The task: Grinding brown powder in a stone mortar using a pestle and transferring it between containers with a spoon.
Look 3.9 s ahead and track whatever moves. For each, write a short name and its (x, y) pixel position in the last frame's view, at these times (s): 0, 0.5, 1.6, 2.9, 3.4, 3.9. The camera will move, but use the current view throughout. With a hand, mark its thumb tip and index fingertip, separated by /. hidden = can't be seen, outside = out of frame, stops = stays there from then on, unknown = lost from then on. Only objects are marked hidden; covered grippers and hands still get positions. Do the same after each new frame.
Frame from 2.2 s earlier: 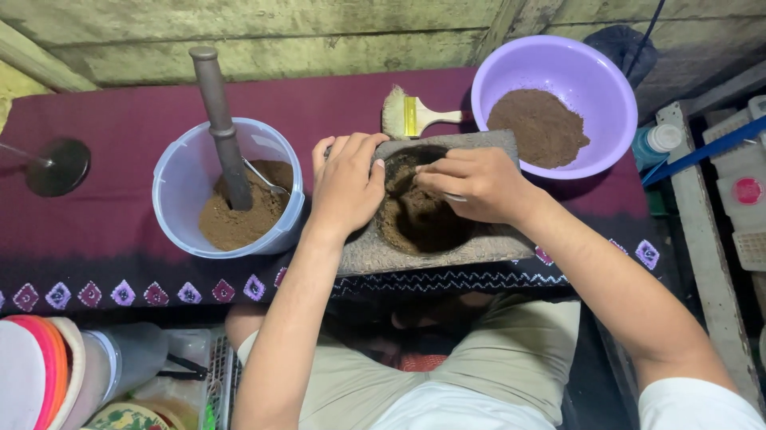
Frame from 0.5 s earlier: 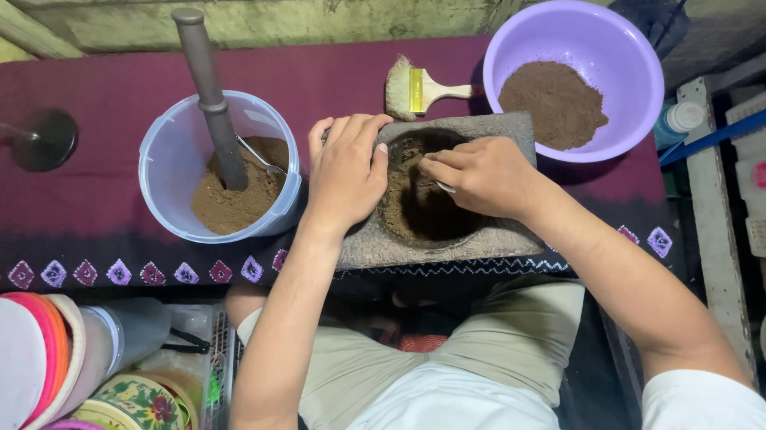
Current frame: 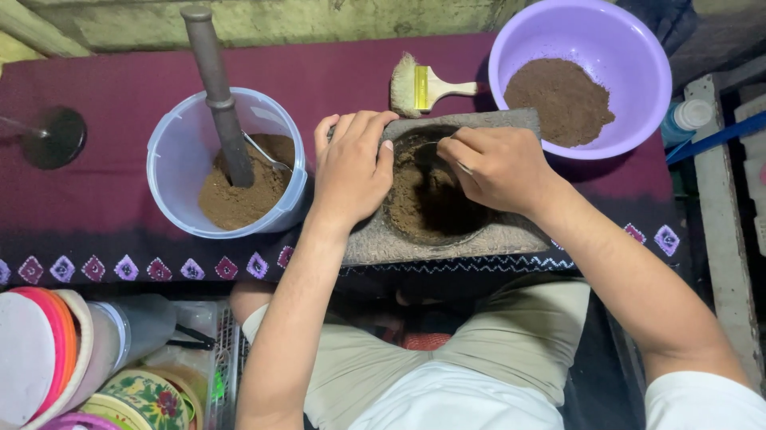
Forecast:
metal spoon: (455, 161) (437, 180) (434, 188) (448, 181) (437, 190) (443, 175)
right hand: (451, 154)/(447, 155) (443, 186)/(450, 185) (434, 190)/(439, 192) (449, 166)/(429, 170) (451, 185)/(430, 185) (440, 186)/(470, 186)

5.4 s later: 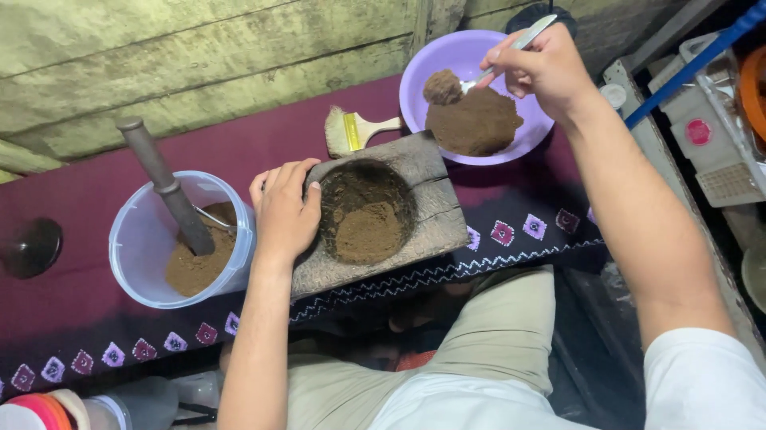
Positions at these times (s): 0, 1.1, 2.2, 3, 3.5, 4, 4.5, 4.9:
metal spoon: (491, 68) (503, 89) (386, 229) (400, 237) (467, 154) (517, 106) (404, 190) (416, 192)
left hand: (312, 182)/(320, 163) (314, 183)/(320, 163) (309, 203)/(312, 179) (311, 195)/(314, 173) (315, 186)/(317, 166) (316, 184)/(318, 163) (315, 187)/(316, 165) (313, 195)/(312, 171)
right hand: (485, 58)/(487, 70) (514, 88)/(502, 82) (401, 247)/(408, 242) (408, 226)/(406, 242) (485, 134)/(474, 151) (519, 119)/(516, 105) (413, 212)/(411, 203) (429, 213)/(426, 207)

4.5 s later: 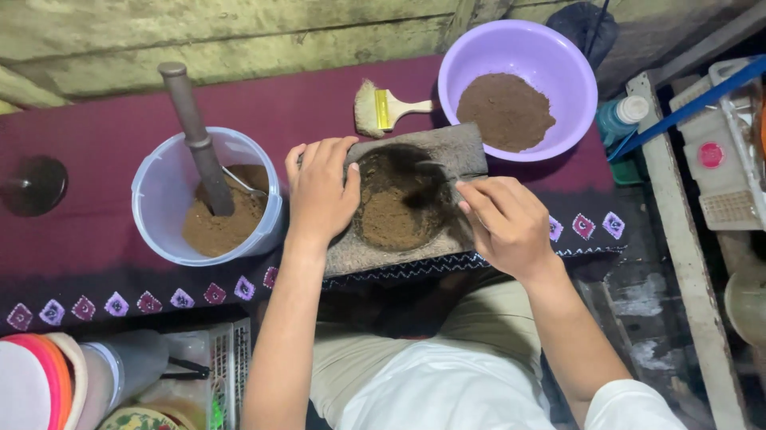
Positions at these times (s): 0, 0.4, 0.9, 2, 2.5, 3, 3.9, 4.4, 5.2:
metal spoon: (452, 179) (461, 182) (428, 212) (433, 220) (460, 199) (559, 102) (411, 198) (422, 197) (426, 220)
right hand: (459, 202)/(457, 193) (473, 205)/(469, 198) (438, 232)/(433, 223) (451, 210)/(445, 225) (481, 183)/(475, 200) (587, 92)/(574, 100) (410, 197)/(411, 190) (428, 211)/(426, 205) (442, 207)/(434, 218)

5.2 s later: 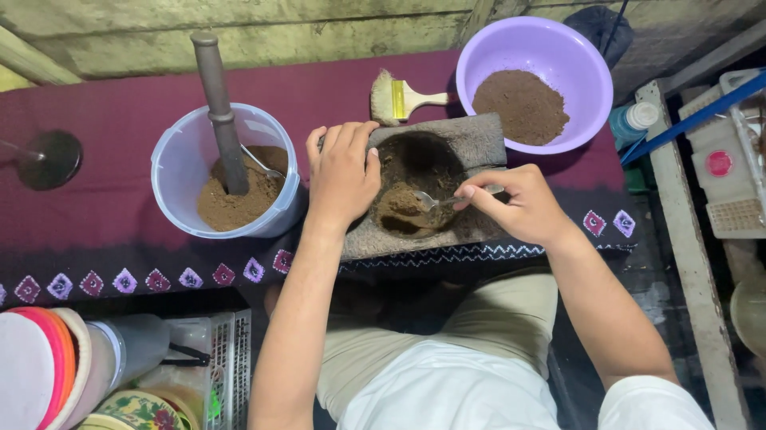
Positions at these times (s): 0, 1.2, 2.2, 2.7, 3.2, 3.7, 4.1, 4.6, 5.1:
metal spoon: (449, 201) (588, 97) (417, 159) (424, 179) (446, 147) (442, 194) (439, 165) (434, 182) (436, 189)
left hand: (371, 150)/(376, 127) (375, 144)/(377, 124) (358, 147)/(375, 124) (357, 148)/(375, 123) (357, 149)/(374, 125) (357, 148)/(373, 123) (355, 149)/(373, 124) (358, 144)/(372, 123) (363, 142)/(376, 124)
right hand: (466, 188)/(457, 199) (599, 103)/(594, 100) (441, 176)/(428, 171) (442, 182)/(428, 175) (467, 170)/(460, 161) (462, 199)/(460, 197) (464, 182)/(453, 171) (458, 184)/(452, 176) (443, 190)/(444, 196)

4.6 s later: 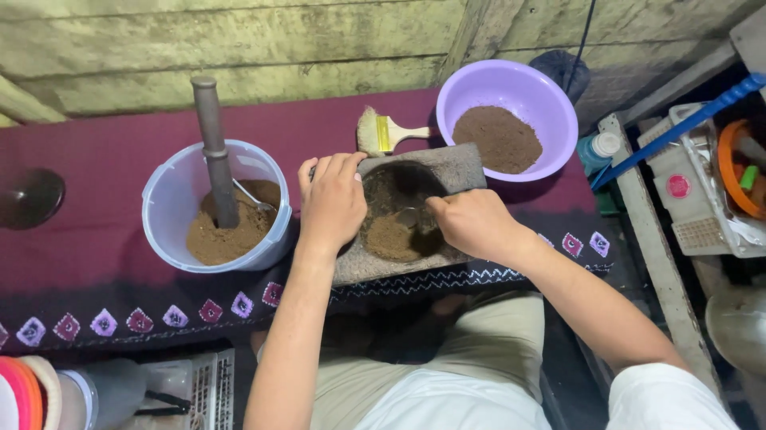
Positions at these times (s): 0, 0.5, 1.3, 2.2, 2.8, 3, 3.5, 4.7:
metal spoon: (424, 210) (427, 217) (453, 184) (565, 113) (404, 190) (406, 215) (411, 200) (396, 222)
right hand: (446, 212)/(440, 205) (433, 218)/(434, 223) (483, 163)/(472, 172) (571, 132)/(573, 121) (424, 199)/(417, 191) (425, 220)/(417, 214) (423, 217)/(421, 208) (398, 231)/(400, 227)

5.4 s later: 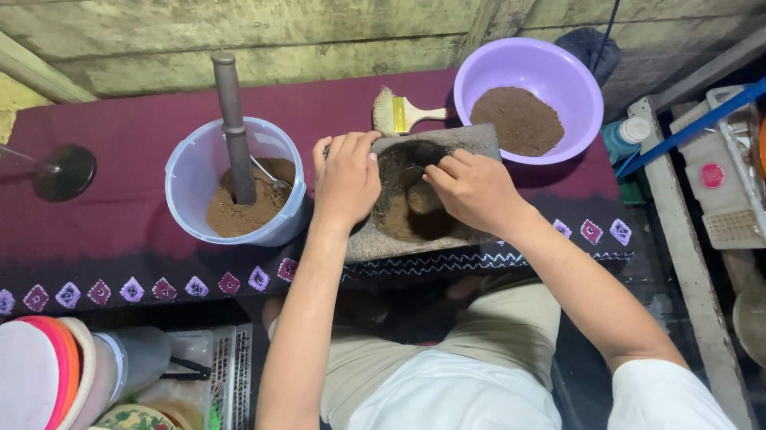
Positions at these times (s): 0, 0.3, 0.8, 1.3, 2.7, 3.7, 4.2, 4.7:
metal spoon: (425, 174) (436, 199) (446, 199) (504, 141) (579, 109) (448, 217) (456, 229) (434, 236)
right hand: (431, 178)/(433, 174) (448, 207)/(455, 208) (463, 189)/(457, 203) (532, 125)/(526, 130) (596, 115)/(594, 116) (462, 220)/(450, 215) (480, 243)/(475, 252) (444, 249)/(448, 252)

